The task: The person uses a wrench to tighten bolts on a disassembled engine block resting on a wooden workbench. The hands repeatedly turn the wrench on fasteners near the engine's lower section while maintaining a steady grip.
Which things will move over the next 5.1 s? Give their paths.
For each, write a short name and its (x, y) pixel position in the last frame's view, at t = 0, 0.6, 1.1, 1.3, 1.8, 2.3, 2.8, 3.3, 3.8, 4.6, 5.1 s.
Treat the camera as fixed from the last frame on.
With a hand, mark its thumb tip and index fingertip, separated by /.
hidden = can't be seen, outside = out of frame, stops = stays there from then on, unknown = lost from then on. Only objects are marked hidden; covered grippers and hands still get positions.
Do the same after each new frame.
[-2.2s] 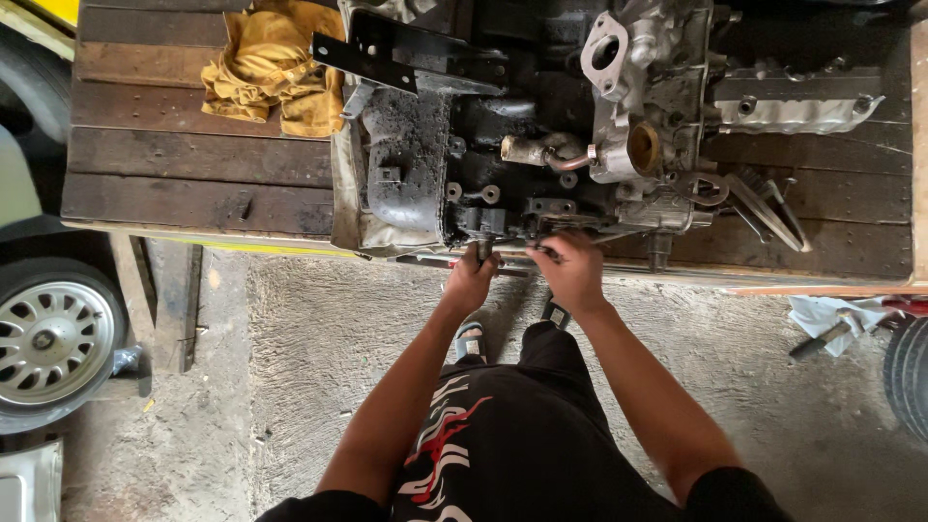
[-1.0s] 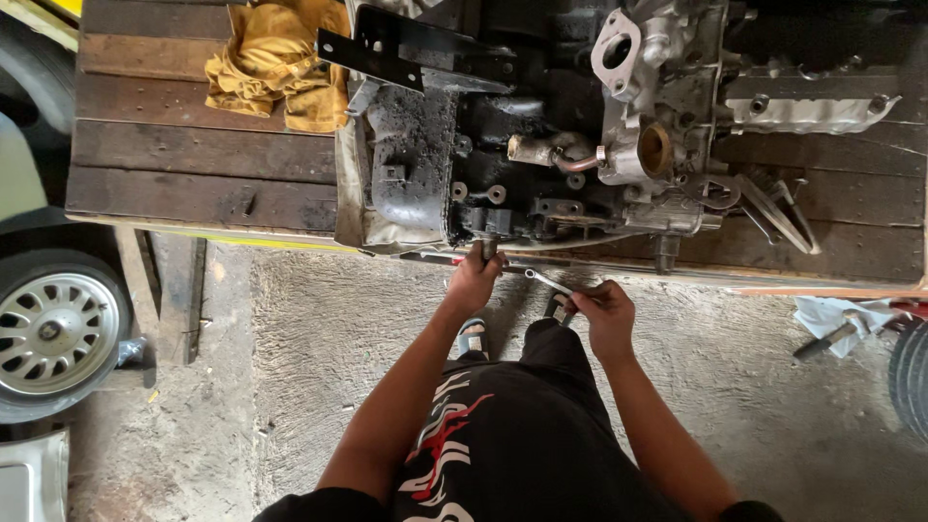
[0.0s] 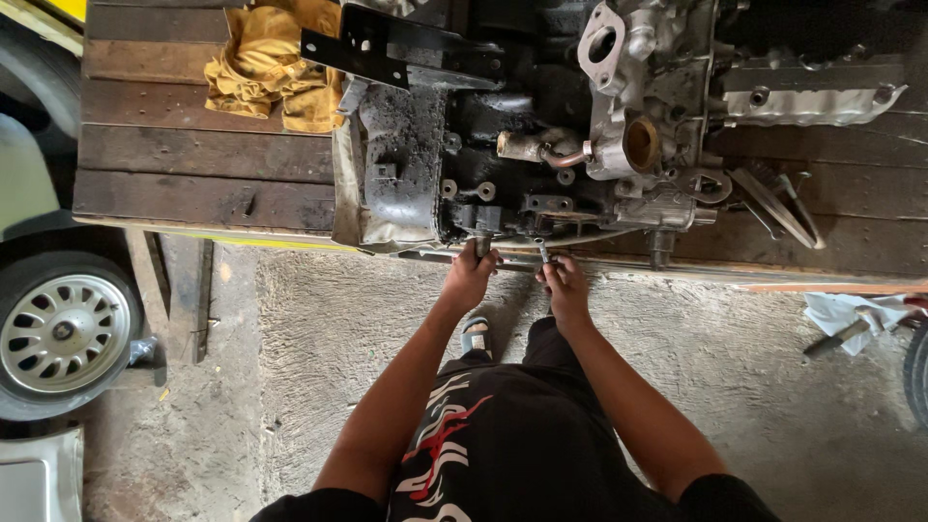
silver metal wrench: (547, 260) (553, 252) (572, 251) (579, 258) (531, 259) (577, 257) (563, 272) (570, 266) (572, 260) (576, 254) (575, 253)
left hand: (493, 250)/(487, 255) (494, 252)/(489, 251) (493, 255)/(487, 254) (493, 255)/(487, 254) (496, 255)/(487, 251) (503, 255)/(493, 250) (505, 251)/(495, 251) (490, 259)/(482, 252) (497, 253)/(473, 246) (504, 246)/(480, 240) (492, 249)/(470, 246)
right hand: (547, 267)/(548, 263) (548, 257)/(551, 248) (565, 257)/(574, 249) (573, 259)/(582, 252) (531, 265)/(537, 261) (590, 265)/(595, 265) (572, 281)/(577, 275) (576, 276)/(575, 272) (582, 274)/(579, 262) (583, 263)/(577, 248) (582, 259)/(580, 249)

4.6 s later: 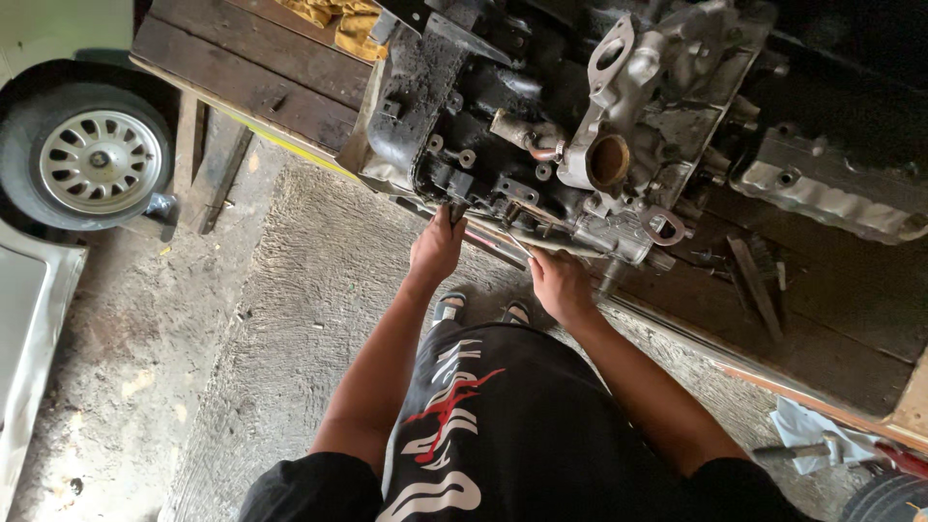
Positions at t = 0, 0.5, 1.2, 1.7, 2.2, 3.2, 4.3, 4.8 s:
silver metal wrench: (526, 249) (528, 249) (518, 254) (521, 249) (521, 245) (518, 267) (526, 246) (521, 253)
left hand: (463, 219)/(448, 209) (450, 218)/(435, 210) stops
right hand: (530, 260)/(528, 243) (532, 257)/(535, 247) (522, 262)/(527, 251) (524, 257)/(529, 248) (509, 244)/(513, 241) (522, 286)/(518, 281) (531, 257)/(538, 251) (521, 262)/(529, 255)

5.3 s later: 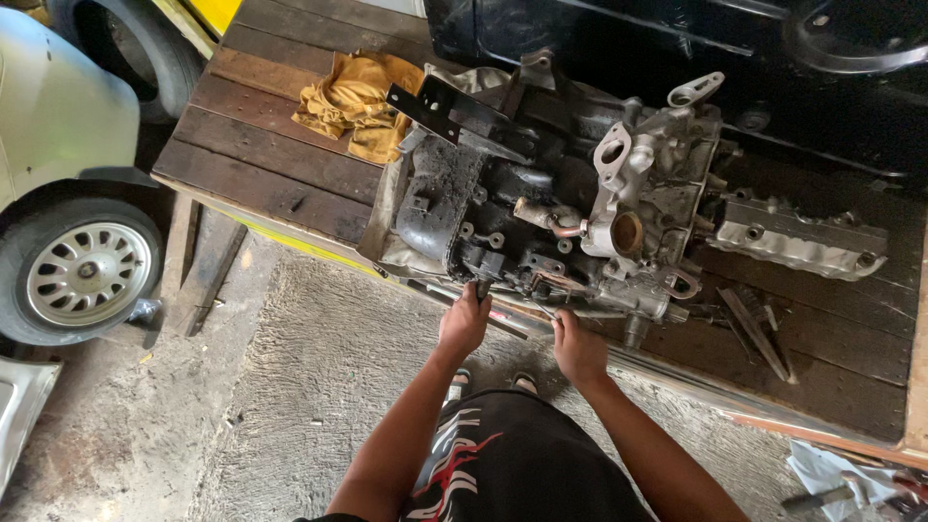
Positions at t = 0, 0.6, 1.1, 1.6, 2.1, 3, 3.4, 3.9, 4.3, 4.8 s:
silver metal wrench: (551, 315) (568, 308) (504, 306) (555, 321) (551, 321) (548, 314) (552, 312) (556, 312) (551, 307) (547, 320)
right hand: (553, 323)/(558, 318) (557, 310)/(563, 311) (503, 307)/(507, 302) (562, 323)/(566, 324) (556, 330)/(548, 330) (548, 319)/(550, 312) (555, 318)/(561, 310) (555, 317)/(565, 313) (542, 305)/(554, 305) (540, 323)/(550, 323)

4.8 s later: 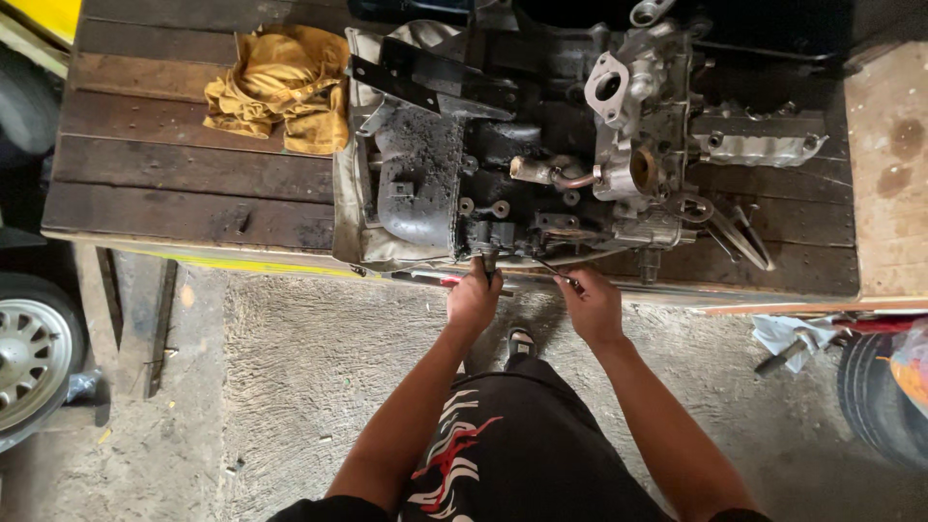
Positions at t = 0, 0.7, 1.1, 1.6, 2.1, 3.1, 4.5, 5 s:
silver metal wrench: (563, 277) (530, 266) (568, 287) (555, 288) (544, 279) (573, 272) (564, 269) (573, 266)
right hand: (557, 281)/(567, 279) (522, 269)/(528, 265) (569, 291)/(567, 292) (559, 300)/(548, 291) (548, 291)/(544, 283) (571, 275)/(579, 269) stops

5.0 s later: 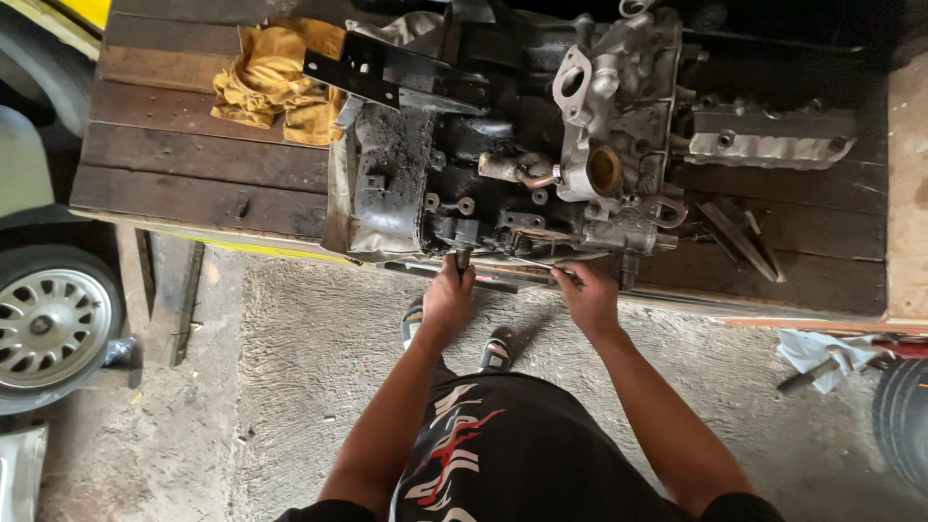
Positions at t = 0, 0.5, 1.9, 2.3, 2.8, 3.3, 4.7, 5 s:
silver metal wrench: (554, 268) (502, 273) (524, 278) (528, 275) (528, 272) (543, 266) (534, 280) (536, 279)
right hand: (555, 273)/(559, 265) (501, 278)/(504, 272) (530, 289)/(528, 282) (528, 282)/(531, 275) (532, 280)/(536, 274) (545, 270)/(555, 263) (542, 289)/(538, 284) (542, 284)/(538, 283)

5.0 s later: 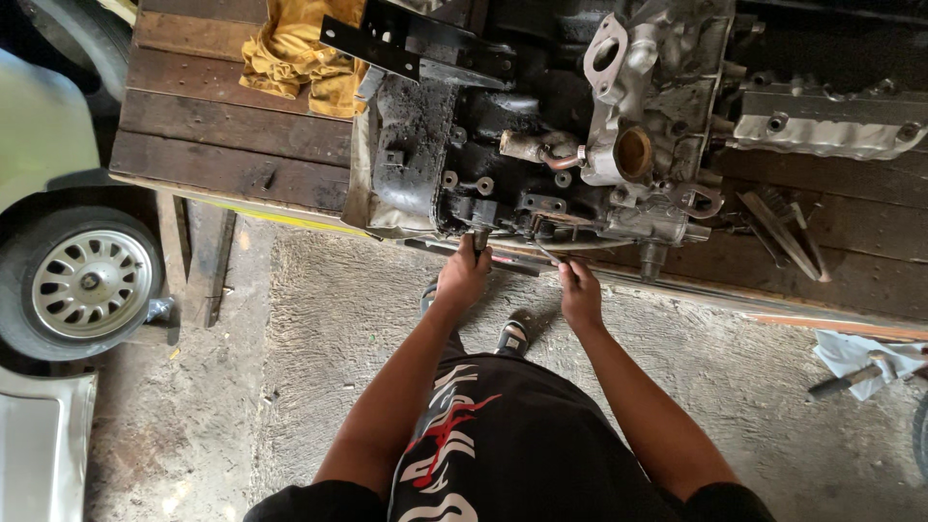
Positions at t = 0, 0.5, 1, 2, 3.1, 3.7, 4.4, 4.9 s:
silver metal wrench: (555, 260) (561, 248) (546, 253) (559, 274) (554, 256) (559, 251) (533, 249) (574, 261)
left hand: (488, 247)/(473, 241) (489, 245)/(471, 240) (486, 245)/(470, 239) (440, 237)/(476, 241) (488, 237)/(482, 231) (492, 240)/(484, 232) (485, 227)/(474, 232) (487, 228)/(477, 231)
right hand: (562, 265)/(558, 264) (559, 250)/(565, 249) (542, 258)/(546, 252) (562, 296)/(564, 274) (557, 264)/(562, 255) (565, 256)/(568, 250) (527, 253)/(537, 251) (578, 283)/(581, 264)

